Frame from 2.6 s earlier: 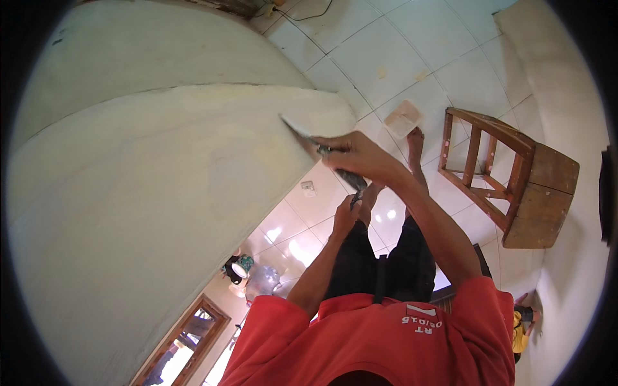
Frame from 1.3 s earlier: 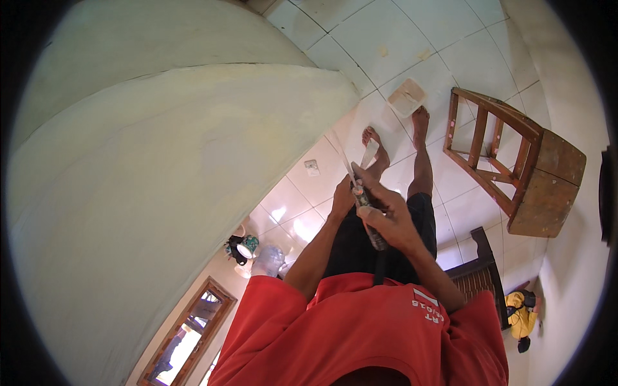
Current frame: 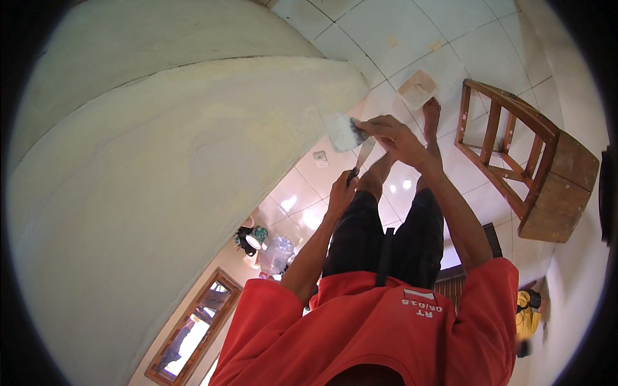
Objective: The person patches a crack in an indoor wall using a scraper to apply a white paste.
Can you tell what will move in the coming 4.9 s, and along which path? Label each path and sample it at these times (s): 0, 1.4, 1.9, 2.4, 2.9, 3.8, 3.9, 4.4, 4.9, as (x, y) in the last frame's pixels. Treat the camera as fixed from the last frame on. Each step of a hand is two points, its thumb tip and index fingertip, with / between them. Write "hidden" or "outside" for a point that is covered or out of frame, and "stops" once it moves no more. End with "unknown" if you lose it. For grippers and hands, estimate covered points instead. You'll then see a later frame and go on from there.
wide scraper with black and orange handle: (355, 131) (337, 177) (308, 241) (441, 132) (422, 93) (426, 99) (429, 103) (454, 96) (517, 83)
narrow putty knife with black handle: (360, 162) (355, 160) (354, 162) (376, 132) (395, 74) (387, 79) (389, 86) (416, 113) (428, 123)
left hand: (356, 178)/(353, 174) (346, 190)/(346, 183) (350, 180)/(347, 176) (373, 149)/(370, 145) (395, 87)/(392, 83) (388, 91)/(386, 89) (388, 100)/(386, 97) (407, 121)/(412, 124) (402, 156)/(415, 139)
right hand: (378, 139)/(359, 122) (342, 198)/(337, 181) (327, 270)/(316, 253) (445, 146)/(443, 142) (425, 97)/(424, 101) (432, 106)/(428, 106) (436, 110)/(433, 110) (472, 111)/(469, 97) (542, 113)/(544, 88)

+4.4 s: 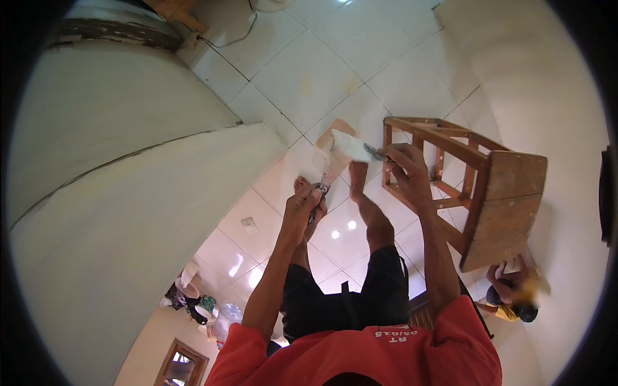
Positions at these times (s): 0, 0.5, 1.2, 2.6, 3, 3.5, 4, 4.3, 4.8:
wide scraper with black and orange handle: (367, 152) (427, 153) hidden hidden hidden hidden hidden hidden hidden
narrow putty knife with black handle: (328, 177) (308, 230) outside (237, 298) (265, 292) (278, 269) (278, 248) (277, 240) (277, 240)
left hand: (318, 189)/(326, 188) (280, 274)/(301, 243) outside (244, 339)/(264, 304) (265, 310)/(283, 285) (269, 273)/(288, 266) (275, 270)/(290, 256) (272, 270)/(285, 249) (276, 267)/(288, 243)
right hand: (390, 163)/(384, 149) (469, 174)/(470, 149) unknown

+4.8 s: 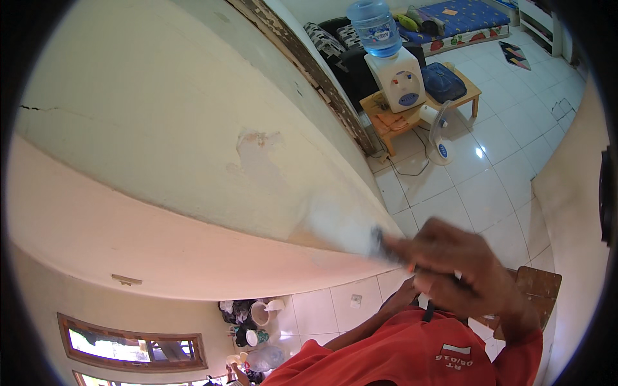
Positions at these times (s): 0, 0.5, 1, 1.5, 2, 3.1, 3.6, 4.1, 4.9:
wide scraper with black and orange handle: (375, 242) (350, 180) (351, 162) (322, 182) (315, 143) (280, 112) (361, 159) (395, 203) (356, 115)
narrow putty knife with black handle: (433, 270) (434, 268) (436, 264) (445, 251) (438, 245) (441, 241) (446, 249) (440, 251) (426, 253)
left hand: (426, 280)/(432, 276) (424, 281)/(429, 279) (426, 279)/(431, 274) (442, 270)/(444, 265) (434, 262)/(435, 255) (435, 260)/(438, 255) (442, 268)/(443, 261) (436, 269)/(438, 263) (426, 273)/(426, 265)
right hand: (422, 277)/(392, 238) (404, 192)/(367, 171) (398, 191)/(369, 151) (360, 205)/(330, 175) (367, 160)/(326, 128) (353, 133)/(300, 91) (404, 182)/(378, 160) (427, 212)/(406, 196) (365, 109)/(362, 102)

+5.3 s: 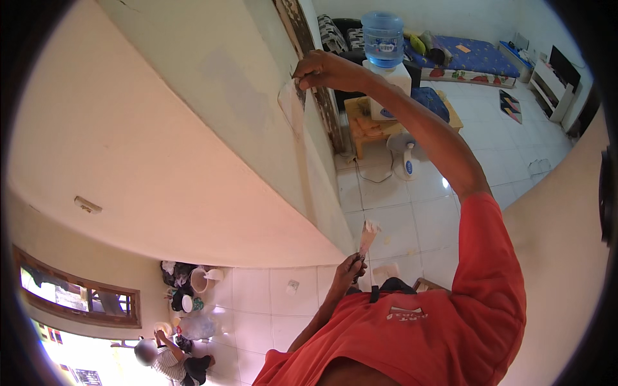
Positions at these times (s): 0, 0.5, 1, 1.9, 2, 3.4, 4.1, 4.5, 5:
wide scraper with black and orange handle: (296, 94) (298, 98) (309, 93) (400, 160) (401, 162) (301, 80) (301, 93) (311, 84) (302, 99)
narrow putty knife with black handle: (364, 244) (370, 245) (369, 243) (367, 222) (367, 220) (362, 237) stops
left hand: (360, 263)/(362, 256) (364, 262)/(367, 255) (362, 261)/(364, 255) (361, 241)/(366, 233) (362, 241)/(366, 233) (356, 258)/(359, 248) stops
right hand: (300, 87)/(297, 82) (304, 88)/(300, 82) (310, 90)/(307, 84) (410, 155)/(412, 153) (410, 155)/(413, 153) (307, 67)/(307, 62) (306, 83)/(302, 74) (318, 75)/(316, 69) (310, 85)/(307, 78)

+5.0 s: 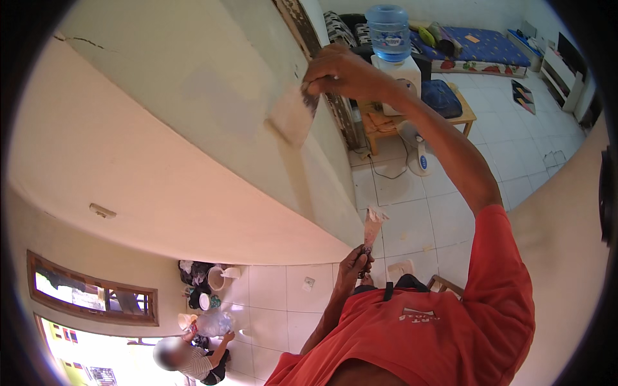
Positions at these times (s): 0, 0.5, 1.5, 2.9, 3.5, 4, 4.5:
wide scraper with black and orange handle: (305, 100) (296, 97) (294, 42) (285, 68) (299, 29) (279, 15) (399, 70)
narrow putty knife with black handle: (370, 236) (371, 237) (372, 234) (369, 234) (370, 232) (372, 232) (374, 217)
left hand: (364, 255)/(369, 247) (365, 255)/(369, 247) (365, 255)/(369, 245) (363, 255)/(367, 247) (365, 253)/(369, 246) (366, 255)/(369, 246) (370, 245)/(374, 233)
right hand: (312, 86)/(309, 79) (304, 80)/(300, 74) (297, 37)/(294, 29) (292, 54)/(292, 47) (302, 21)/(305, 16) (283, 4)/(282, 1) (407, 75)/(415, 83)

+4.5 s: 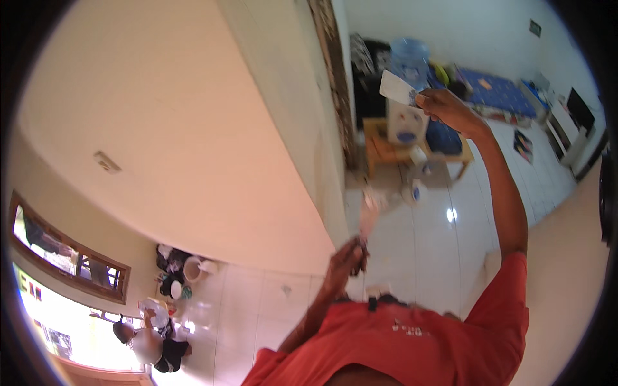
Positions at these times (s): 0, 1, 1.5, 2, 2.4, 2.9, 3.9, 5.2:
wide scraper with black and orange handle: (412, 96) (331, 32) (385, 176) (422, 207) (418, 207) (436, 214) (276, 28) outside
narrow putty knife with black handle: (366, 226) (356, 238) (355, 244) (363, 220) (380, 210) (369, 202) (362, 243) (373, 249)
left hand: (360, 251)/(364, 241) (353, 262)/(356, 249) (351, 265)/(354, 255) (361, 242)/(362, 230) (378, 237)/(373, 220) (366, 229)/(363, 215) (352, 264)/(355, 253) (364, 266)/(366, 255)
right hand: (419, 102)/(424, 110) (340, 48)/(328, 26) (398, 186)/(392, 182) (429, 228)/(426, 218) (425, 227)/(421, 206) (444, 223)/(435, 216) (307, 84)/(293, 33) outside

